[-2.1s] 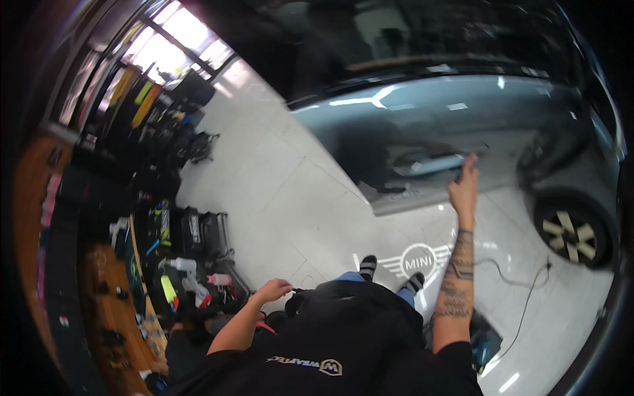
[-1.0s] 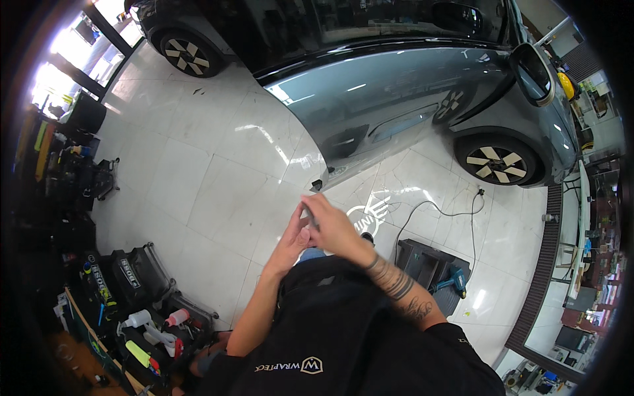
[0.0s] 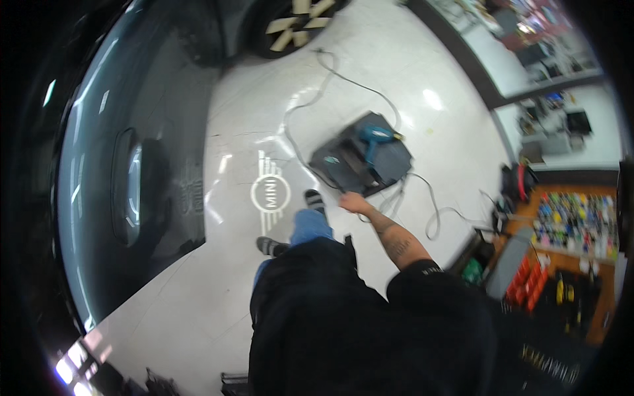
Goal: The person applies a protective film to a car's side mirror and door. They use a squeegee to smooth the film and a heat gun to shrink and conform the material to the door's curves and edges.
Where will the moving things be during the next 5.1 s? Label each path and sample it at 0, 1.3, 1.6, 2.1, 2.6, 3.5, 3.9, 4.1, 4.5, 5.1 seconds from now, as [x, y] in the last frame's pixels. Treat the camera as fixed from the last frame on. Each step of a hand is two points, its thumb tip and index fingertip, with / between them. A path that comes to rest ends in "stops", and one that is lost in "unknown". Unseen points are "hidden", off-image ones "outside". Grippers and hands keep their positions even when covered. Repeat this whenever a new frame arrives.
teal Makita heat gun: [374, 137] [351, 148] [261, 165] [157, 253] [155, 288] [209, 223] [244, 187] [241, 197] [223, 203] [256, 187]
left hand: [238, 339]/[250, 332] [270, 339]/[287, 343] [187, 339]/[194, 332] [110, 345]/[106, 329] [111, 357]/[106, 341] [82, 320]/[76, 310] [90, 325]/[85, 318] [93, 329]/[88, 323] [95, 324]/[84, 313] [93, 331]/[89, 320]
right hand: [334, 208]/[333, 206] [354, 163]/[351, 170] [312, 189]/[282, 197] [194, 319]/[187, 307] [174, 339]/[175, 328] [249, 321]/[220, 282] [273, 284]/[248, 250] [271, 296]/[249, 257] [256, 304]/[237, 272] [281, 277]/[259, 256]

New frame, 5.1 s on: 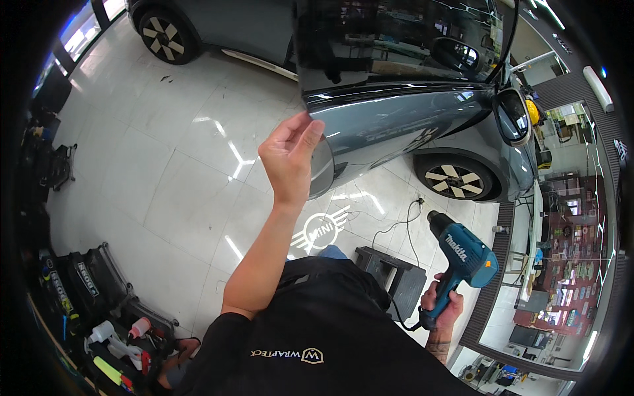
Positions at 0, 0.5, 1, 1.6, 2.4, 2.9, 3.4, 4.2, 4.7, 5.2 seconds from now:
teal Makita heat gun: [463, 254] [458, 255] [462, 252] [460, 251] [447, 254] [428, 263] [439, 311] outside [169, 201] [199, 69]
left hand: [317, 122]/[314, 113] [301, 121]/[305, 125] [289, 127]/[292, 133] [293, 116]/[297, 124] [339, 193]/[333, 195] [328, 176]/[322, 178] [299, 270]/[313, 271] [193, 178]/[197, 176] [131, 205]/[153, 215] [165, 79]/[177, 102]
right hand: [456, 293]/[438, 277] [452, 288]/[435, 275] [457, 284]/[441, 272] [458, 281]/[441, 270] [449, 283]/[433, 277] [411, 288]/[406, 280] [402, 322]/[402, 297] [77, 356]/[104, 363] [134, 202]/[157, 215] [173, 197]/[193, 197]

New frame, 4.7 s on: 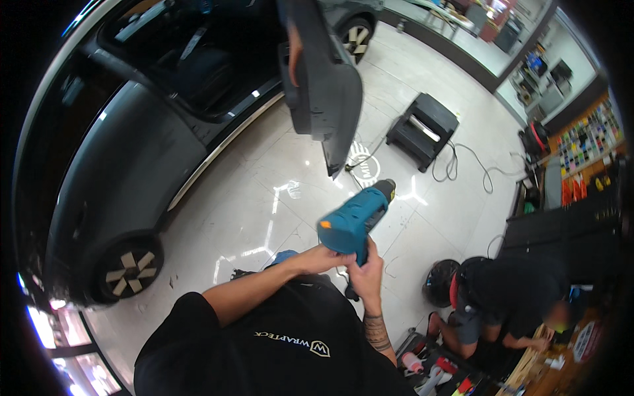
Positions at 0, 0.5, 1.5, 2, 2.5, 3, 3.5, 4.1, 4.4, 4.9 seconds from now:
teal Makita heat gun: [355, 220] [258, 165] [297, 146] [307, 171] [306, 189] [309, 182] [313, 171] stops
left hand: [349, 260]/[357, 247] [257, 191]/[278, 192] [297, 163]/[314, 154] [308, 179]/[320, 179] [310, 189]/[318, 193] [312, 185]/[322, 188] [318, 175]/[327, 179] [317, 177]/[326, 182] [315, 173]/[324, 177] [313, 174]/[322, 180]
right hand: [347, 258]/[361, 238] [354, 213]/[355, 201] [441, 213]/[441, 209] [452, 236]/[452, 235] [463, 243]/[463, 244] [462, 245]/[462, 246] [459, 248]/[459, 249] [457, 255]/[457, 257] [453, 253]/[453, 255] [451, 254]/[451, 256]

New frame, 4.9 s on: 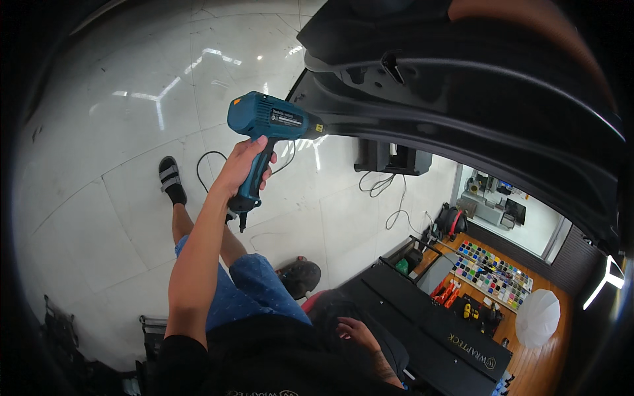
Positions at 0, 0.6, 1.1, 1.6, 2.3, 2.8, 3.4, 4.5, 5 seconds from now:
teal Makita heat gun: [268, 118] [341, 125] [422, 157] [456, 187] [153, 134] [135, 132] [143, 122] [133, 127] [134, 126]
left hand: [265, 134]/[269, 149] [287, 155]/[313, 151] [303, 199]/[370, 184] [292, 248]/[387, 201] [140, 206]/[149, 170] [125, 199]/[134, 166] [130, 194]/[139, 163] [123, 182]/[137, 163] [123, 182]/[137, 164]
right hand: [342, 325]/[338, 321] [336, 326]/[332, 321] [335, 325]/[331, 321] [350, 314]/[347, 308] [584, 213]/[572, 221] [514, 175]/[497, 184] [372, 139]/[362, 144] [288, 141]/[284, 142] [284, 139]/[284, 139]

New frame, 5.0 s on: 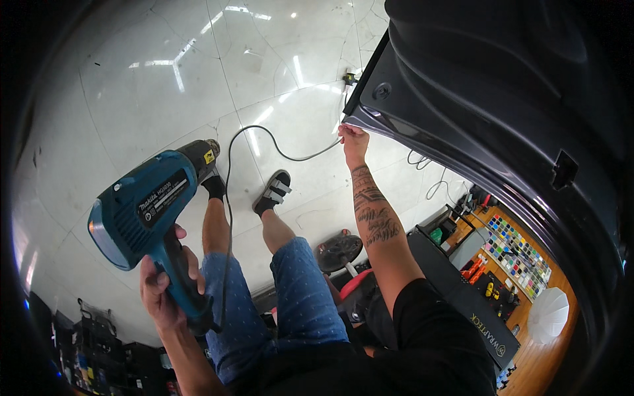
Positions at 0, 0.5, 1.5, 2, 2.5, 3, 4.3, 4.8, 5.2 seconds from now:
teal Makita heat gun: [151, 203] [147, 203] [247, 77] [250, 92] stops
slim snap-off utility knife: hidden hidden hidden hidden hidden hidden [335, 133] [337, 134] [337, 114]
left hand: [164, 272]/[171, 227] [161, 266]/[167, 226] [239, 101]/[239, 76] [208, 69]/[210, 58] [219, 259]/[213, 253] [209, 246]/[205, 241] [329, 109]/[332, 99] [330, 106]/[328, 99] [330, 103]/[324, 96]
right hand: [339, 125]/[339, 125] [341, 123]/[341, 125] [347, 117]/[349, 118] [338, 101]/[338, 104] [355, 101]/[349, 99] [340, 101]/[337, 102] [329, 143]/[326, 134] [334, 143]/[327, 139] [333, 121]/[327, 114]

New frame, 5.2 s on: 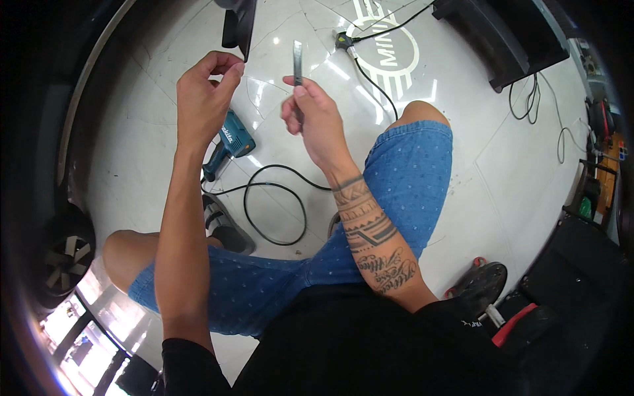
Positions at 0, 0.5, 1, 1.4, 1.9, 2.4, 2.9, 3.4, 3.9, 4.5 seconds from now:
slim snap-off utility knife: [298, 73] [277, 83] [287, 86] [276, 101] [248, 109] [299, 97] [290, 13] [236, 13] [260, 27] [255, 39]
left hand: [241, 64]/[238, 64] [236, 75]/[230, 63] [227, 64]/[234, 59] [240, 62]/[242, 61] [236, 65]/[236, 64] [248, 67]/[257, 60] [252, 62]/[264, 55] [268, 60]/[279, 52] [269, 62]/[275, 56] [271, 56]/[276, 52]
right hand: [299, 88]/[284, 86] [279, 95]/[263, 96] [290, 95]/[273, 95] [276, 106]/[258, 102] [245, 119]/[238, 121] [305, 117]/[296, 111] outside outside outside [261, 14]/[258, 8]

